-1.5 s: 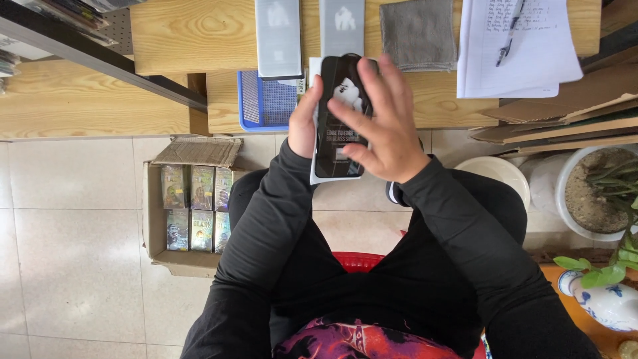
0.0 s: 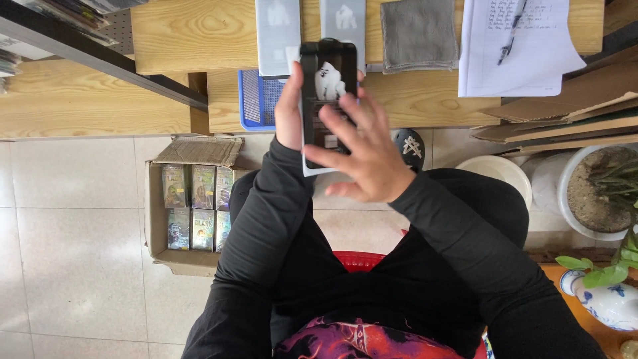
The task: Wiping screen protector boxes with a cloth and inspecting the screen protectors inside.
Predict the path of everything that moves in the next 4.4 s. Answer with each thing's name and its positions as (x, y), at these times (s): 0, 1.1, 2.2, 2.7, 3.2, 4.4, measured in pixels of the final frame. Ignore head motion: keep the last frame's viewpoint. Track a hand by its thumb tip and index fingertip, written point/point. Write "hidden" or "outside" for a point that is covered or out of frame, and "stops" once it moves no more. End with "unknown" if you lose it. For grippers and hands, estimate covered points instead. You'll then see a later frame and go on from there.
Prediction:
black glass screen protector with gorilla logo: (328, 103) (361, 135) (357, 136) (333, 114) (306, 98) (300, 95)
white translucent sleeve: (326, 112) (346, 125) (343, 126) (329, 112) (302, 95) (299, 96)
left hand: (293, 63)/(352, 65) (346, 88)/(378, 72) (350, 89)/(380, 77) (305, 68)/(351, 60) (261, 59)/(315, 51) (249, 64)/(290, 31)
right hand: (328, 196)/(304, 149) (379, 119)/(367, 65) (372, 125)/(362, 71) (336, 173)/(313, 124) (320, 202)/(295, 164) (369, 140)/(335, 110)

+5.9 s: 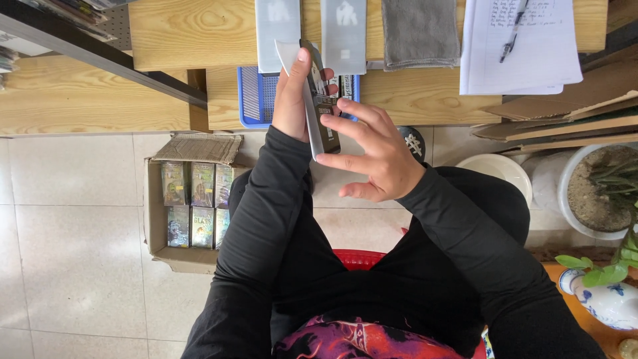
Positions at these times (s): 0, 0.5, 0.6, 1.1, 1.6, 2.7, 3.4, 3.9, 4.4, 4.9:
black glass screen protector with gorilla logo: (321, 98) (357, 112) (361, 112) (371, 120) (376, 117) (408, 115) (406, 115) (403, 115) (404, 115) (396, 117)
white translucent sleeve: (307, 100) (341, 115) (344, 118) (357, 113) (359, 109) (349, 111) stops
left hand: (301, 51)/(312, 57) (348, 86)/(349, 49) (367, 109)/(355, 49) (383, 138)/(370, 51) (384, 150)/(373, 57) (367, 97)/(359, 53) (365, 94)/(372, 77) (366, 92)/(372, 80) (366, 95)/(372, 79) (366, 91)/(369, 69)
right hand: (342, 194)/(316, 159) (379, 132)/(348, 99) (388, 128)/(354, 94) (410, 120)/(385, 75) (416, 88)/(383, 63) (462, 69)/(399, 50) (460, 69)/(395, 52) (454, 66)/(395, 50) (455, 72)/(393, 53) (434, 77)/(398, 50)

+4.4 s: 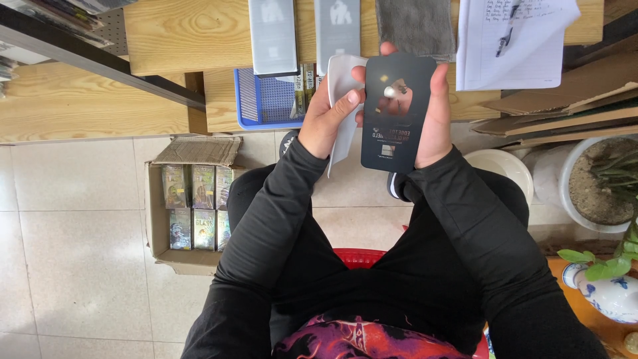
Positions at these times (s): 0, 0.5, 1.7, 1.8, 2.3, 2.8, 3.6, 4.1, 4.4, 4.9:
black glass screen protector with gorilla logo: (397, 112) (388, 114) (364, 95) (362, 96) (364, 103) (365, 105) (363, 101) (387, 88) (430, 77) (444, 63)
white translucent sleeve: (344, 112) (344, 111) (353, 134) (354, 137) (354, 137) (354, 139) (354, 139) (375, 100) (361, 105) (358, 101)
left hand: (358, 93)/(364, 77) (358, 89)/(362, 66) (342, 85)/(388, 89) (335, 84)/(390, 87) (327, 89)/(381, 81) (331, 88)/(387, 89) (331, 76)/(389, 83) (380, 107)/(392, 99) (358, 91)/(348, 109) (361, 99)/(360, 96)
right hand: (445, 67)/(384, 50) (424, 73)/(389, 46) (408, 69)/(393, 42) (408, 70)/(381, 49) (402, 80)/(400, 113) (402, 82)/(402, 115) (398, 70)/(378, 59) (386, 78)/(407, 39) (484, 32)/(473, 19) (525, 33)/(492, 19)

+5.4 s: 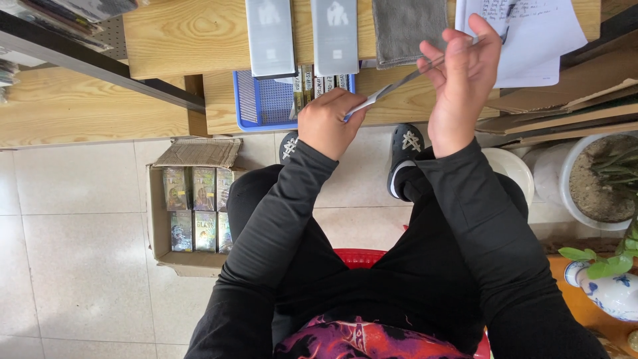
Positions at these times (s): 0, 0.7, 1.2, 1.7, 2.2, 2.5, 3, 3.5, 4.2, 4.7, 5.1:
black glass screen protector with gorilla logo: (424, 70) (360, 113) (358, 127) (322, 103) (352, 132) (375, 113) (380, 119) (328, 73) (325, 108) (358, 130) (363, 131)
white translucent sleeve: (359, 106) (357, 117) (358, 127) (322, 103) (352, 132) (375, 113) (380, 119) (328, 73) (325, 108) (358, 130) (363, 131)
left hand: (363, 106)/(364, 100) (363, 97)/(363, 100) (362, 93)/(363, 89) (291, 53)/(300, 82) (335, 72)/(342, 100) (378, 105)/(370, 111) (384, 125)/(387, 116) (325, 69)/(331, 69) (292, 58)/(297, 69) (351, 91)/(349, 88) (352, 88)/(354, 95)
right hand: (458, 39)/(470, 22) (362, 98)/(364, 66) (363, 96)/(364, 82) (331, 157)/(330, 162) (340, 115)/(341, 123) (387, 66)/(383, 89) (404, 58)/(402, 80) (347, 117)/(338, 117) (342, 166)/(338, 169) (358, 95)/(358, 115) (372, 83)/(373, 96)

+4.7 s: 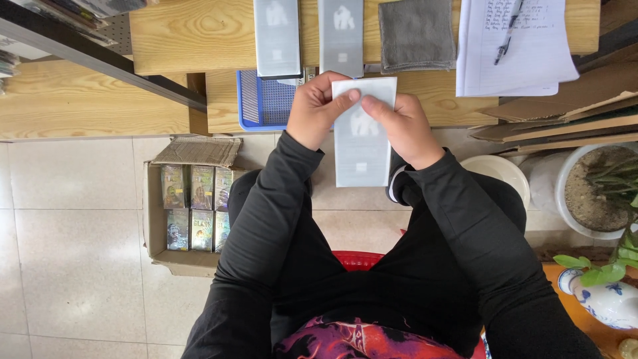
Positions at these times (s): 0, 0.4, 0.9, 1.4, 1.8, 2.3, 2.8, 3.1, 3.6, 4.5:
black glass screen protector with gorilla logo: (363, 133) (368, 134) (343, 116) (345, 60) (285, 35) (275, 26) stops
white translucent sleeve: (363, 133) (368, 134) (343, 116) (345, 60) (285, 35) (275, 26) stops
left hand: (357, 94)/(355, 90) (358, 91)/(359, 98) (313, 63)/(301, 96) (333, 86)/(317, 54) (275, 66)/(281, 47) (293, 57)/(269, 36) (309, 59)/(268, 32) (301, 62)/(271, 31) (349, 74)/(344, 91) (343, 81)/(346, 88)
right hand: (363, 98)/(363, 118) (378, 87)/(378, 100) (353, 113)/(375, 130) (355, 105)/(363, 134) (354, 110)/(359, 125) (346, 138)/(348, 138) (342, 148)/(343, 137) (342, 149)/(343, 137) (347, 149)/(345, 141) (355, 134)/(358, 123)

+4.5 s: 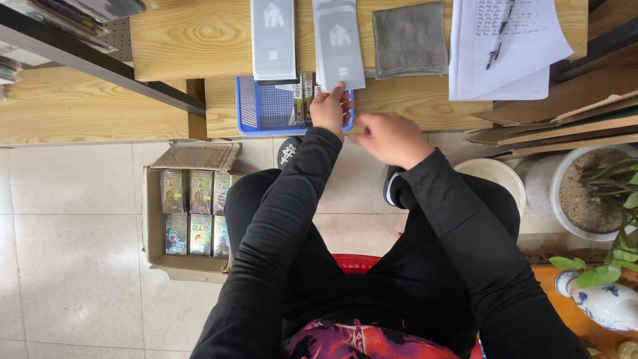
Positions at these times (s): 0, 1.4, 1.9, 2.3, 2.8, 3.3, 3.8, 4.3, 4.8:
black glass screen protector with gorilla logo: (340, 45) (338, 103) (340, 76) (340, 76) (346, 81) (386, 121) (401, 113) (438, 87) (369, 137)
white translucent sleeve: (340, 45) (339, 103) (341, 99) (341, 100) (345, 108) (377, 138) (387, 155) (382, 173) (356, 153)
left hand: (340, 85)/(343, 92) (305, 71)/(368, 70) (295, 65)/(374, 73) (296, 63)/(374, 73) (314, 73)/(372, 75) (365, 102)/(408, 132) (371, 115)/(418, 145) (374, 132)/(424, 150) (342, 101)/(400, 118)
right hand: (352, 137)/(355, 126) (336, 141)/(329, 142) (338, 128)/(336, 128) (336, 130)/(336, 130) (398, 75)/(392, 75) (421, 68)/(398, 59) (453, 56)/(408, 43) (511, 19)/(459, 17) (395, 69)/(360, 76)

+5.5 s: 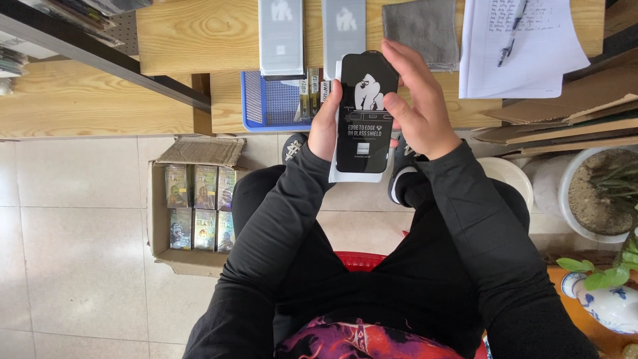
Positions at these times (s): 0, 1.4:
black glass screen protector with gorilla logo: (366, 113) (343, 95)
white translucent sleeve: (358, 130) (337, 109)
left hand: (337, 79)/(390, 83) (308, 63)/(362, 59)
right hand: (386, 91)/(383, 45) (348, 154)/(323, 114)

